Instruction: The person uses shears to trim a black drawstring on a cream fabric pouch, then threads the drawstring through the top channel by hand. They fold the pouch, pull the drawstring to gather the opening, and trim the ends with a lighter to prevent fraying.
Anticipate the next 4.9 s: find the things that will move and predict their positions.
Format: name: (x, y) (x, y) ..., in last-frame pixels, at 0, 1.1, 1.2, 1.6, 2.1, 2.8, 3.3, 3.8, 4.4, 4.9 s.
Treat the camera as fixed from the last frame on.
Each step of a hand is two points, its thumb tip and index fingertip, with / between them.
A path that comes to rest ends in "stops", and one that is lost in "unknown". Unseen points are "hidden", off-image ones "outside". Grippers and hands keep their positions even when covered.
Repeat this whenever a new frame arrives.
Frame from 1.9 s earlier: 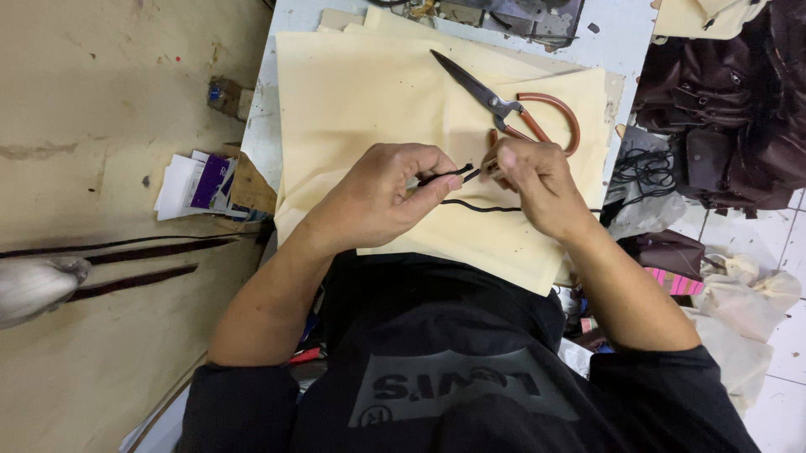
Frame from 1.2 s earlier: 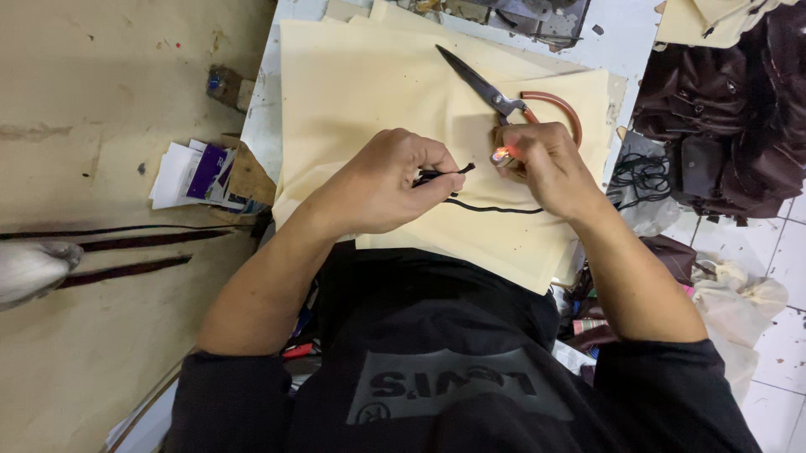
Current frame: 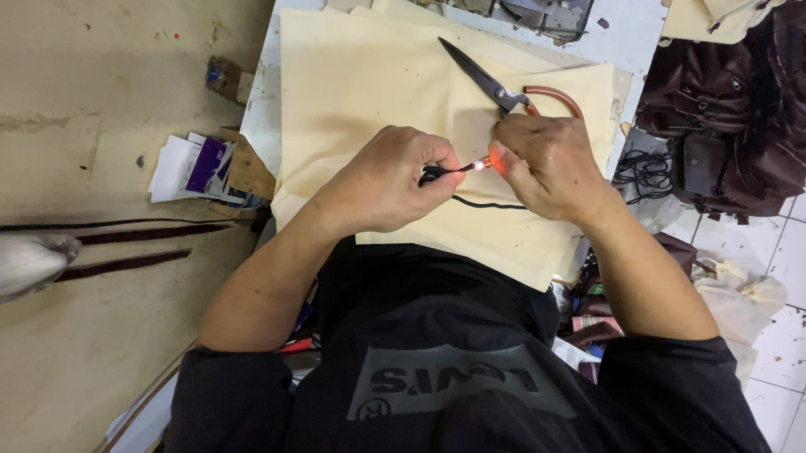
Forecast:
cream fabric pouch: (359, 111) (361, 112) (362, 111) (354, 100) (345, 93) (318, 150) (325, 223) (407, 226) (432, 227) (432, 229)
yellow lighter: (494, 160) (505, 169) (502, 168) (547, 26) (555, 38) stops
long black cord: (494, 205) (494, 205) (494, 205) (494, 205) (483, 160) (439, 92) (419, 61) stops
black pouch drawstring: (447, 171) (473, 163) (475, 162) (445, 122) (448, 116) (381, 116) (322, 116) (440, 109) (473, 132) (481, 139)
left hand: (454, 177)/(450, 185) (454, 165)/(454, 174) (455, 165)/(457, 173) (449, 138)/(456, 134) (453, 129)/(459, 118) (393, 269)/(413, 247) (312, 129)/(327, 106) (440, 111)/(440, 104) (477, 140)/(471, 131) (460, 149)/(458, 152)
right hand: (490, 148)/(515, 169) (510, 149)/(505, 185) (506, 148)/(504, 185) (540, 32)/(563, 45) (470, 169)/(475, 166) unknown

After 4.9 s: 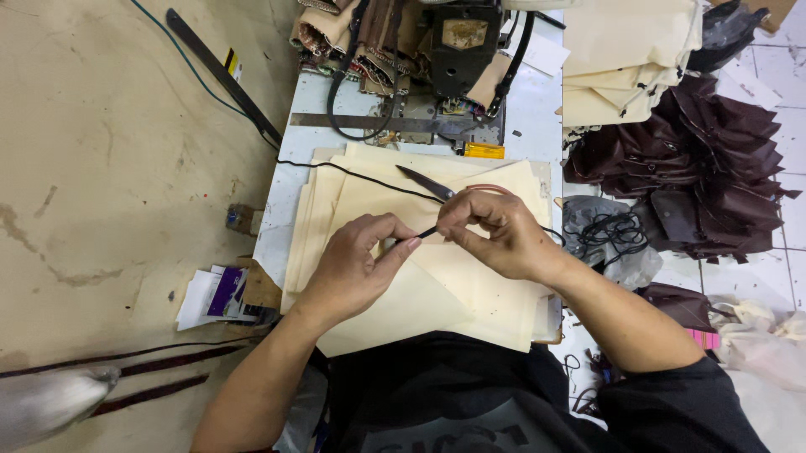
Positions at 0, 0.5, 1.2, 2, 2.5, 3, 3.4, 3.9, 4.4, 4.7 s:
cream fabric pouch: (403, 308) (407, 305) (405, 303) (442, 323) (453, 325) (445, 319) (452, 316) (448, 319) (431, 314) (432, 313)
black pouch drawstring: (426, 233) (428, 230) (432, 226) (454, 273) (450, 273) (440, 263) (446, 259) (439, 256) (450, 243) (450, 240)
left hand: (412, 243)/(412, 246) (409, 239)/(407, 245) (409, 245)/(405, 246) (459, 288)/(449, 270) (455, 288)/(449, 269) (433, 267)/(435, 253) (443, 260)/(443, 251) (441, 258)/(438, 250) (442, 249)/(446, 245) (443, 247)/(446, 243)
right hand: (440, 230)/(439, 228) (446, 244)/(440, 220) (465, 211)/(462, 212) (462, 273)/(464, 269) (461, 264)/(458, 265) (444, 254)/(444, 258) (446, 250)/(444, 259) (449, 259)/(447, 257) (461, 246)/(457, 239) (457, 249)/(456, 244)

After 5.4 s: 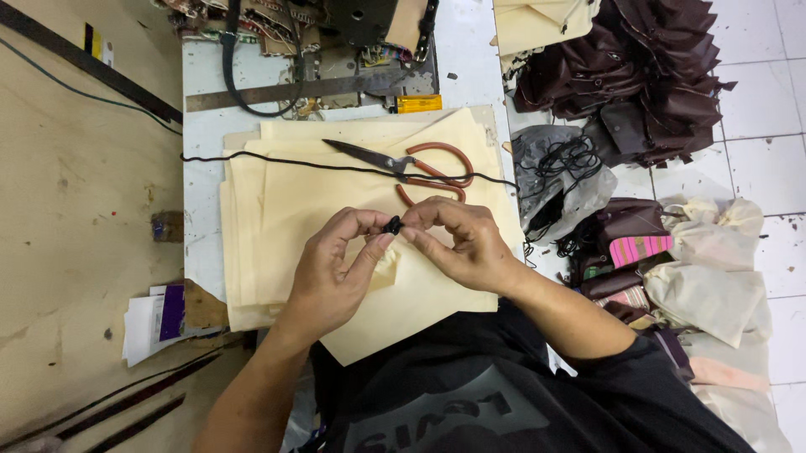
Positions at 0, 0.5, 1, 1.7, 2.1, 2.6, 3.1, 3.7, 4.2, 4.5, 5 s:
black pouch drawstring: (393, 225) (395, 225) (399, 228) (400, 232) (400, 230) (403, 230) (405, 233) (406, 236) (399, 242) (404, 238) (407, 237)
left hand: (389, 235)/(391, 224) (391, 235)/(392, 223) (395, 238)/(400, 229) (396, 242)/(401, 231) (392, 239)/(398, 231) (395, 240)/(399, 234) (401, 246)/(402, 240) (390, 251)/(392, 247) (394, 254)/(399, 248) (385, 244)/(390, 243) (389, 249)/(392, 234)
right hand: (405, 231)/(405, 227) (405, 227)/(407, 227) (409, 229)/(407, 225) (413, 232)/(411, 234) (423, 234)/(416, 224) (408, 245)/(417, 230) (418, 230)/(420, 234) (427, 225)/(423, 230) (398, 246)/(400, 242) (420, 234)/(420, 229) (431, 232)/(429, 236)

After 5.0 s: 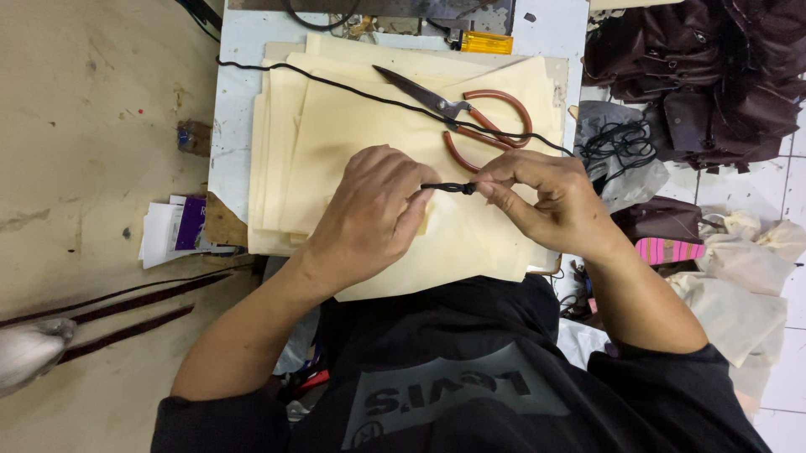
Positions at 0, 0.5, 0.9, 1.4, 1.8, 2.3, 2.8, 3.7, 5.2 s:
cream fabric pouch: (435, 254) (435, 253) (423, 241) (408, 195) (396, 168) (388, 166) (390, 170) (380, 185) (383, 197)
black pouch drawstring: (453, 187) (461, 180) (476, 173) hidden hidden hidden (546, 162) hidden hidden
left hand: (431, 198)/(437, 182) (445, 201)/(448, 160) (396, 203)/(398, 191) (307, 154)/(319, 156) (271, 127)/(279, 118) (260, 105)/(291, 126) (283, 172)/(229, 163) (291, 185)/(259, 174) (255, 202)/(259, 203)
right hand: (480, 187)/(478, 191) (489, 175)/(485, 179) (468, 206)/(463, 165) (510, 121)/(507, 111) (526, 118)/(521, 96) (482, 130)/(502, 145) (512, 192)/(505, 150) (512, 222)/(505, 181) (532, 149)/(531, 136)

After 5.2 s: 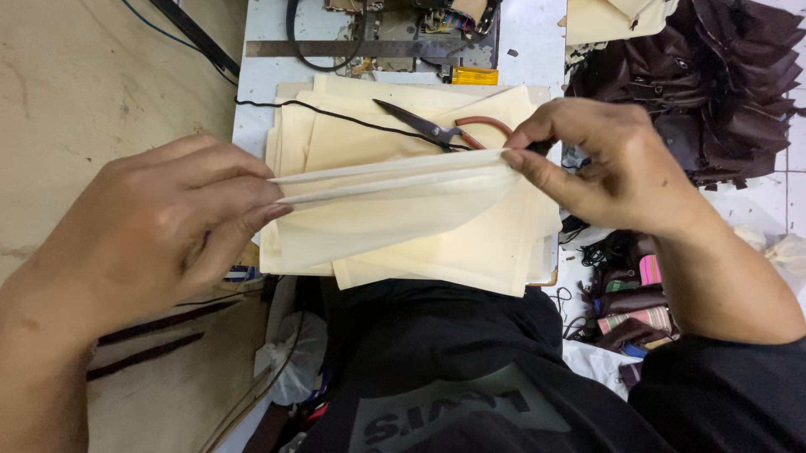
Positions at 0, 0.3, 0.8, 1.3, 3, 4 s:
cream fabric pouch: (384, 208) (378, 201) (402, 170) (467, 182) outside outside
left hand: (271, 209)/(274, 210) (268, 189)/(286, 173) (310, 95)/(296, 34) (424, 148)/(386, 161) (386, 180)/(382, 180) (340, 176)/(311, 161)
right hand: (513, 157)/(512, 147) (510, 227)/(496, 156) (487, 184)/(490, 125) (507, 103)/(538, 127) unknown

